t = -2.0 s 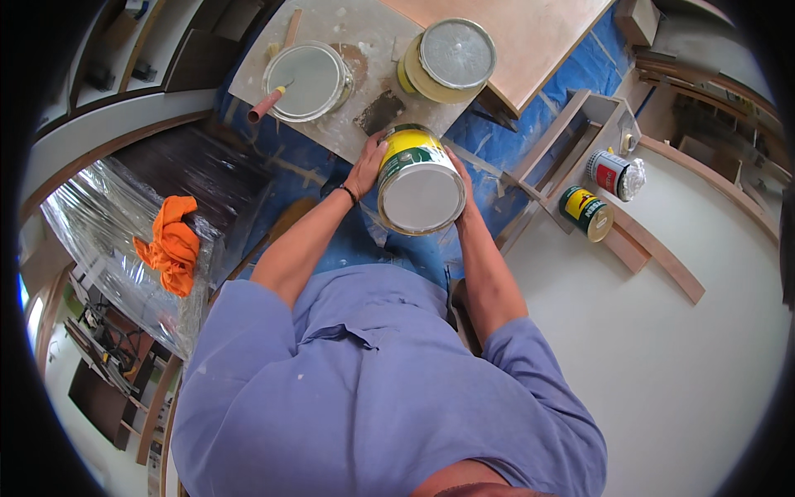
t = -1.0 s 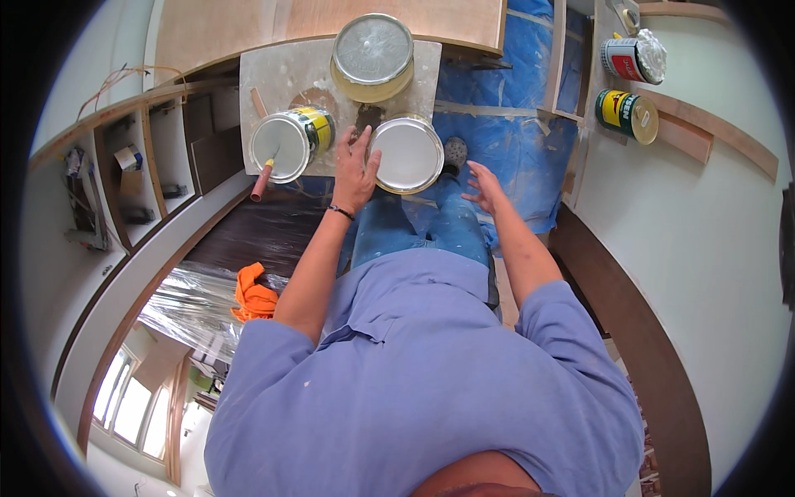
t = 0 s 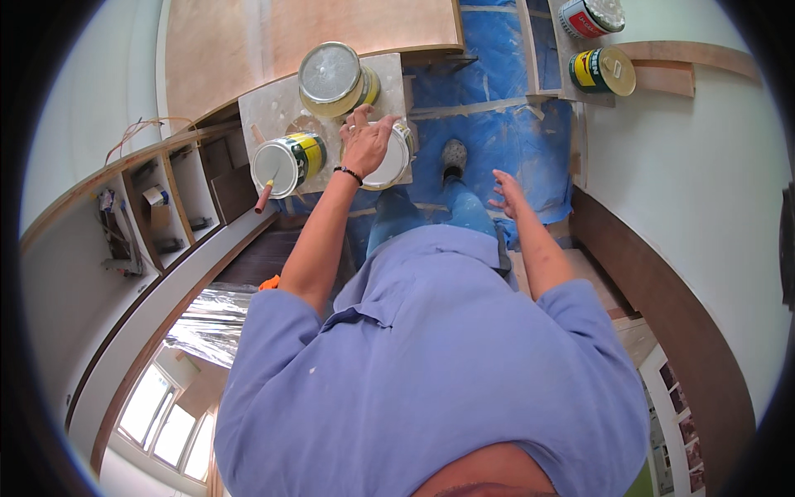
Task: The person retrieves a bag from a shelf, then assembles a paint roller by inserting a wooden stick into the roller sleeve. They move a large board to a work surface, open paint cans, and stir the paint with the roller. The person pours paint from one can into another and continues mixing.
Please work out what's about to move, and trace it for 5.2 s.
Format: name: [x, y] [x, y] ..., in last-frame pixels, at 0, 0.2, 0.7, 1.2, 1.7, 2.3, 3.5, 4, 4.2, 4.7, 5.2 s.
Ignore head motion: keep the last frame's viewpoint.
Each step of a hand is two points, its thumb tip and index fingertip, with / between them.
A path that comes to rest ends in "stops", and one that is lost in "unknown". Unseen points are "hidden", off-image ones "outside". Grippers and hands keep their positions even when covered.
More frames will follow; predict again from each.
left hand: [392, 123]/[394, 118] [389, 172]/[378, 149] [376, 207]/[366, 184] [353, 164]/[343, 140] [352, 159]/[347, 135] [384, 156]/[391, 135] [368, 112]/[362, 115] [396, 129]/[392, 128] [374, 178]/[370, 156] [372, 194]/[361, 168] [328, 181]/[303, 166]
right hand: [492, 170]/[493, 171] [502, 172]/[503, 173] [506, 155]/[506, 155] [517, 174]/[517, 173] [512, 186]/[513, 184] [516, 190]/[515, 188] [520, 196]/[518, 196] [517, 189]/[516, 188] [516, 184]/[515, 182] [513, 170]/[513, 169] [515, 162]/[514, 161]

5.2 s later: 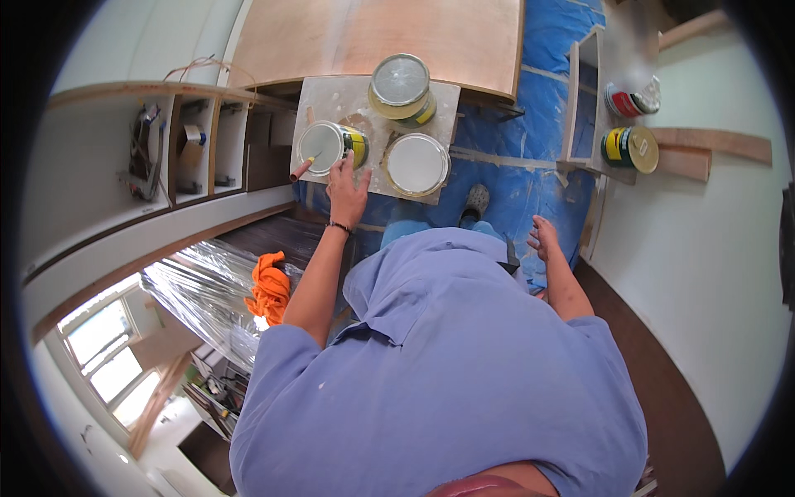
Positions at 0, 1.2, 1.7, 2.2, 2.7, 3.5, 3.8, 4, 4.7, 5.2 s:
round gold lid with paint-coated underside: [400, 80] [420, 79] [432, 109] [422, 165] stops
stirring tool with reddish handle: [302, 169] [302, 169] [302, 169] [302, 169] [302, 169] [302, 169] [314, 147] [321, 151] hidden hidden
left hand: [370, 172]/[352, 151] [352, 179]/[364, 155] [383, 195]/[387, 187] [344, 212]/[348, 203] [342, 258]/[339, 245] [301, 183]/[283, 175] [317, 156]/[311, 149] [322, 160]/[321, 156] [316, 164]/[318, 160] [310, 156]/[313, 149]
right hand: [534, 214]/[533, 214] [455, 65]/[450, 69] [453, 134]/[457, 134] [422, 199]/[420, 195] [409, 179]/[410, 161] [413, 180]/[413, 162] [485, 234]/[492, 220] [496, 269]/[507, 263] [430, 165]/[448, 138] [409, 170]/[432, 136]

